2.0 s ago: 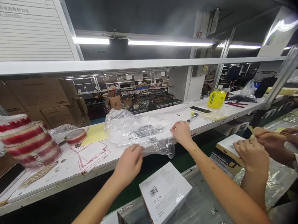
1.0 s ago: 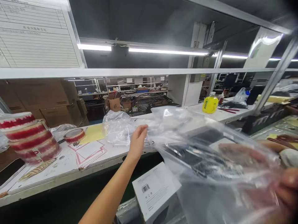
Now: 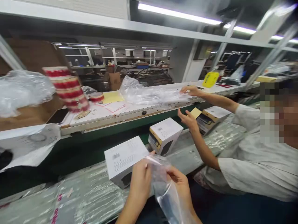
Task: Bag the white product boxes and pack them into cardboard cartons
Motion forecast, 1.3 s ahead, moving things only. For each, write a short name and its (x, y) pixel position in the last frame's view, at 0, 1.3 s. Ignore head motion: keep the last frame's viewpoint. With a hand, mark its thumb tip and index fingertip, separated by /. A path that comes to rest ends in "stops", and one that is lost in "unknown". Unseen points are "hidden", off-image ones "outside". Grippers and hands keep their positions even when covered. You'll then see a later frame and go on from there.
clear plastic bag: (165, 190) (135, 194)
left hand: (150, 162)/(157, 156) (103, 207)/(108, 212)
right hand: (160, 171)/(158, 173) (157, 159)/(158, 165)

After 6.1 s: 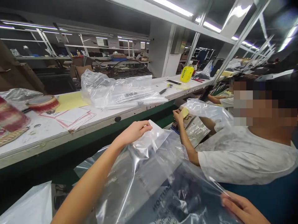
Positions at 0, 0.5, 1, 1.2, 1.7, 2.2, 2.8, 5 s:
clear plastic bag: (161, 184) (136, 190) (122, 196) (128, 188) (147, 180) (154, 190) (160, 162) hidden
left hand: (153, 126)/(150, 133) (114, 131)/(113, 141) (132, 141)/(131, 145) (151, 140)/(140, 148) (148, 152)/(147, 152) (134, 177)/(133, 159) (135, 161)/(139, 168) unknown

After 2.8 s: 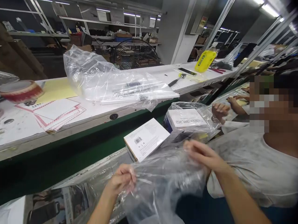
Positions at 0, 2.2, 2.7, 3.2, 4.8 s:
white product box: (146, 141) hidden (148, 169) (130, 165) (104, 197)
white product box: (186, 124) (186, 124) (186, 124) (186, 124) (152, 152)
clear plastic bag: (163, 184) hidden (150, 172) (129, 162) (97, 213)

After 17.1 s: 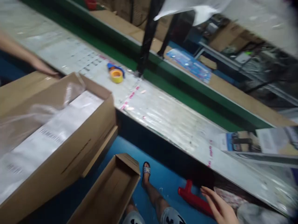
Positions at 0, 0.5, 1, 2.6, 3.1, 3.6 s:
right hand: (206, 195)/(201, 187) outside outside unknown

